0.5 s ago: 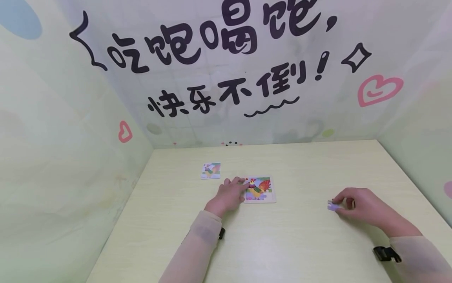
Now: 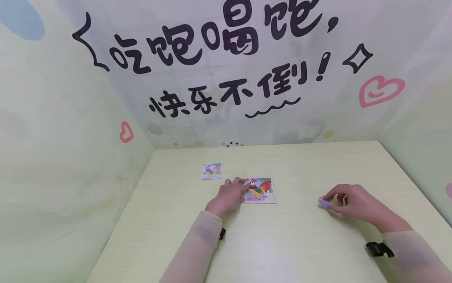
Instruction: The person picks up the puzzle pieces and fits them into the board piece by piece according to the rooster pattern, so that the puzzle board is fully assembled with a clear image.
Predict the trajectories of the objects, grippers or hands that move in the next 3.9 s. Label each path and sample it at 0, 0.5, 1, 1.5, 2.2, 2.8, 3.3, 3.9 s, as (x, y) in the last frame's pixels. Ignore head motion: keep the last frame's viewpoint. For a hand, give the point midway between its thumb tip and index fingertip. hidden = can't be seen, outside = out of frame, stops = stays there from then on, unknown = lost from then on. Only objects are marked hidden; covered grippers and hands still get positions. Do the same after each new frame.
small purple puzzle piece: (323, 203) (310, 199) (295, 196) (284, 196) (271, 197) (267, 197) stops
right hand: (330, 205) (315, 204) (300, 200) (287, 199) (274, 200) stops

